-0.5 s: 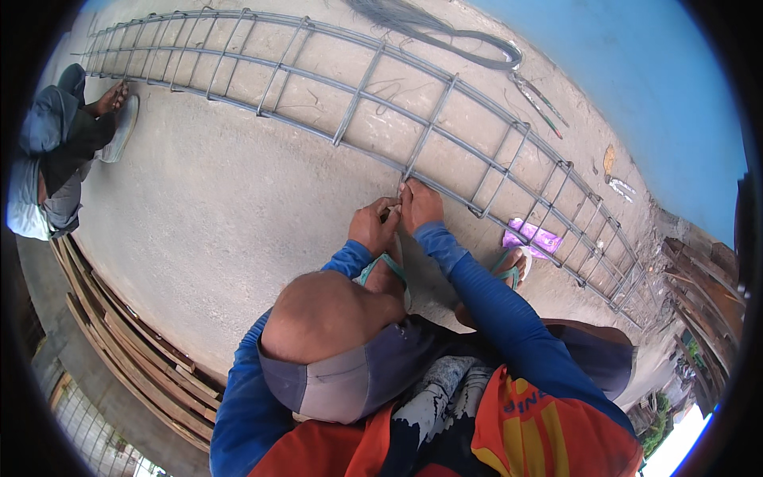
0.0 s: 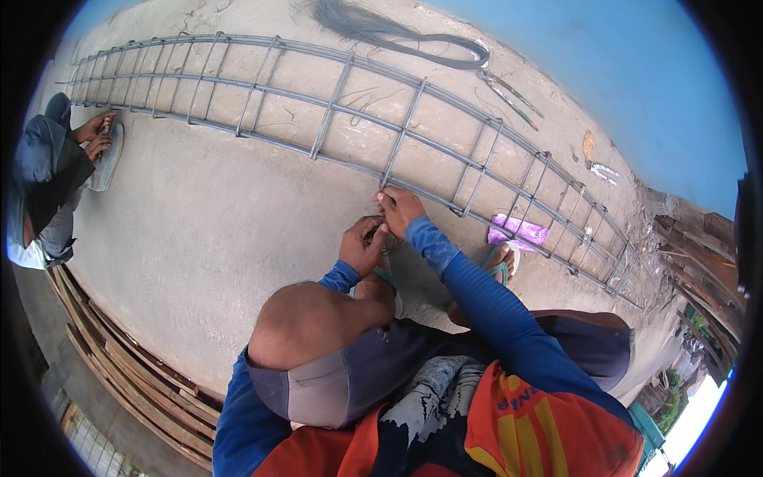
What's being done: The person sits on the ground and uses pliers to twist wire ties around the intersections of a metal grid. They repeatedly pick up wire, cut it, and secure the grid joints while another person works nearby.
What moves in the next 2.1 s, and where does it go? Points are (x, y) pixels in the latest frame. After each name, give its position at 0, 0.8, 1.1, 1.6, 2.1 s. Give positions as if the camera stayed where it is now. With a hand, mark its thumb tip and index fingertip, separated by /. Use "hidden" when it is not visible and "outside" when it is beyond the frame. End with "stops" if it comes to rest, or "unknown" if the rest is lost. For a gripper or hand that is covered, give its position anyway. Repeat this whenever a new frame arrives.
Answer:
long-handled metal pliers: (508, 97) (508, 97) (508, 97) (509, 101) (441, 229)
short piece of tie wire: (383, 213) (381, 195) (381, 199) (378, 204) (376, 208)
left hand: (385, 225)/(382, 218) (387, 184)/(383, 190) (388, 180)/(380, 192) (384, 181)/(382, 188) (379, 179)/(381, 185)
right hand: (379, 196)/(381, 202) (378, 194)/(369, 206) (427, 159)/(432, 171) (524, 121)/(524, 110) (450, 267)/(449, 253)

